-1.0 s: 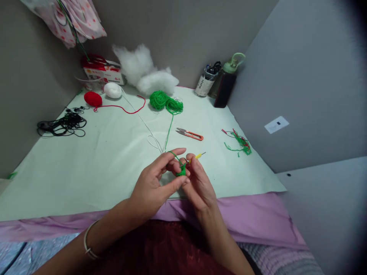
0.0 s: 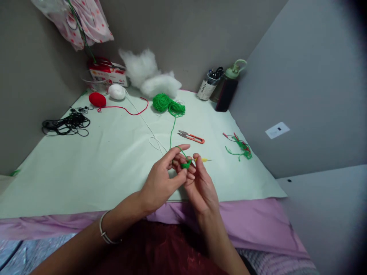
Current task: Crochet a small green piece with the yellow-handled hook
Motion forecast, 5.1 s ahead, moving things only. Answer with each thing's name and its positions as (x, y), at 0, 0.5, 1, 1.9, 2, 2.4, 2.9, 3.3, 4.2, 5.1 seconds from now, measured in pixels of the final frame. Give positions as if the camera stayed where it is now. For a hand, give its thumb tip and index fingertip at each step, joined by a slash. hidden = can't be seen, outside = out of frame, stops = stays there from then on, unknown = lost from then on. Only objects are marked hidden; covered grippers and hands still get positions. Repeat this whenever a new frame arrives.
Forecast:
yellow-handled crochet hook: (202, 160) (217, 170) (216, 168) (225, 168) (224, 169) (222, 168) (222, 170) (217, 164) (217, 169) (225, 170)
small green crochet piece: (186, 165) (182, 167) (182, 170) (178, 169) (178, 169) (179, 171) (179, 173) (182, 178) (183, 175) (180, 175)
left hand: (189, 170)/(190, 147) (187, 169)/(183, 146) (185, 170)/(189, 155) (183, 167)/(185, 157) (182, 167)/(185, 157) (183, 168)/(187, 158) (182, 172)/(187, 161) (186, 175)/(192, 164) (185, 171)/(191, 158) (184, 171)/(185, 167)
right hand: (197, 156)/(194, 156) (198, 163)/(193, 164) (199, 163)/(192, 163) (208, 162)/(199, 163) (206, 164)/(198, 166) (203, 165)/(195, 166) (203, 166)/(194, 170) (207, 164)/(198, 170) (204, 166)/(195, 169) (207, 166)/(198, 171)

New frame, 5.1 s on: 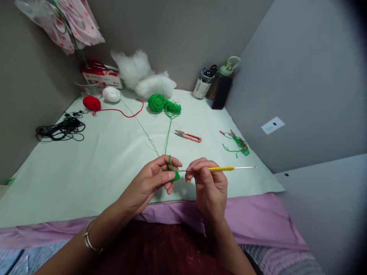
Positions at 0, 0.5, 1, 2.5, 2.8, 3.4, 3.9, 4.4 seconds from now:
yellow-handled crochet hook: (219, 169) (221, 169) (218, 169) (209, 168) (205, 167) (216, 166) (206, 163) (211, 165)
small green crochet piece: (176, 176) (175, 177) (176, 179) (193, 172) (192, 172) (202, 169) (185, 159) (177, 161)
left hand: (180, 172)/(180, 167) (179, 173)/(180, 169) (180, 175)/(181, 172) (153, 150)/(153, 148) unknown
right hand: (202, 165)/(193, 171) (205, 166)/(196, 170) (201, 168)/(193, 172) (197, 169)/(201, 169) (196, 169)/(200, 170) (204, 166)/(208, 167) (189, 158)/(195, 162) (194, 156)/(188, 156)

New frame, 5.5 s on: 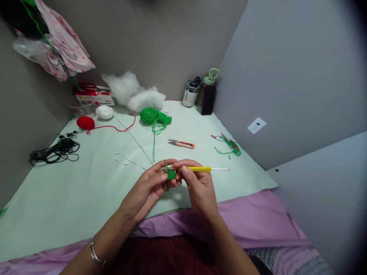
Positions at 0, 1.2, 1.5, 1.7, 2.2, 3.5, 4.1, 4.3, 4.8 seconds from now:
yellow-handled crochet hook: (197, 169) (202, 176) (200, 177) (202, 171) (209, 176) (201, 179) (209, 183) (185, 216) (196, 196)
left hand: (172, 172)/(177, 162) (179, 181)/(175, 159) (178, 183)/(171, 154) (176, 178)/(173, 156) (174, 178)/(170, 158) (175, 179)/(175, 163) (172, 180)/(171, 163) (172, 178)/(170, 160) (175, 178)/(173, 161)
right hand: (181, 166)/(174, 167) (181, 173)/(177, 172) (180, 175)/(176, 175) (187, 169)/(181, 171) (188, 174)/(180, 178) (182, 174)/(176, 176) (185, 180)/(175, 180) (175, 189)/(165, 183) (174, 182)/(167, 177)

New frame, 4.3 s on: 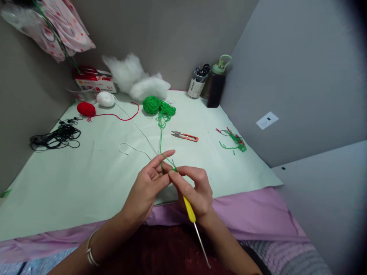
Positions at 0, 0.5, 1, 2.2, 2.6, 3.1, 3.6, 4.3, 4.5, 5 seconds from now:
yellow-handled crochet hook: (189, 209) (202, 190) (209, 172) (217, 181) (191, 199) (206, 166) (210, 173) (207, 176) (188, 200) (205, 163)
small green crochet piece: (174, 170) (171, 170) (174, 172) (170, 167) (170, 167) (174, 172) (166, 171) (171, 171) (168, 177) (172, 172)
left hand: (176, 170)/(174, 151) (180, 170)/(177, 152) (178, 169)/(180, 158) (174, 167)/(176, 152) (176, 168)/(176, 151) (175, 169)/(177, 155) (172, 171)/(172, 154) (175, 170)/(174, 155) (171, 165)/(174, 155) (173, 169)/(177, 158)
right hand: (179, 181)/(169, 175) (179, 174)/(171, 169) (188, 167)/(180, 167) (188, 172)/(178, 170) (177, 174)/(168, 170) (187, 162)/(179, 164) (185, 170)/(176, 172) (181, 170)/(171, 169) (177, 175)/(168, 170) (189, 162)/(181, 165)

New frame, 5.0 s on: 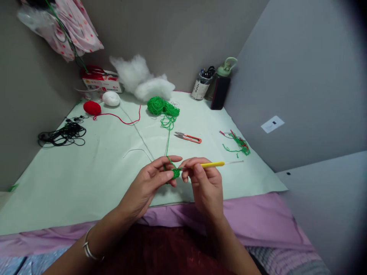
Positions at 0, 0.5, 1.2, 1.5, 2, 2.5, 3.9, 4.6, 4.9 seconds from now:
yellow-handled crochet hook: (210, 165) (218, 175) (201, 201) (221, 178) (208, 184) (208, 166) (193, 198) (211, 164) (217, 176)
right hand: (194, 164)/(186, 167) (194, 172)/(184, 173) (181, 181)/(171, 177) (194, 172)/(183, 172) (188, 173)/(179, 170) (192, 165)/(185, 167) (180, 176)/(174, 171) (196, 162)/(188, 167) (192, 172)/(182, 172)

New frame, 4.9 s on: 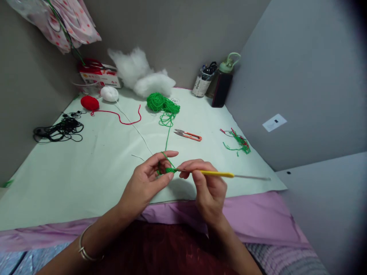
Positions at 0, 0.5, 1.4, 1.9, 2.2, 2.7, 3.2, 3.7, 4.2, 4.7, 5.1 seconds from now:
yellow-handled crochet hook: (218, 174) (213, 171) (209, 163) (209, 186) (212, 192) (187, 199) (208, 167) (208, 162) (206, 172) (214, 163) (220, 183)
small green crochet piece: (171, 170) (173, 171) (175, 173) (169, 169) (170, 168) (170, 165) (175, 173) (173, 174) (176, 176) (173, 173) (171, 171)
right hand: (192, 170)/(182, 170) (193, 167)/(183, 169) (191, 161)/(184, 164) (187, 176)/(176, 173) (186, 175)/(176, 171) (178, 175)/(170, 167) (188, 165)/(181, 166) (194, 162)/(186, 166) (183, 170)/(178, 170) (196, 165)/(188, 168) (190, 179)/(184, 175)

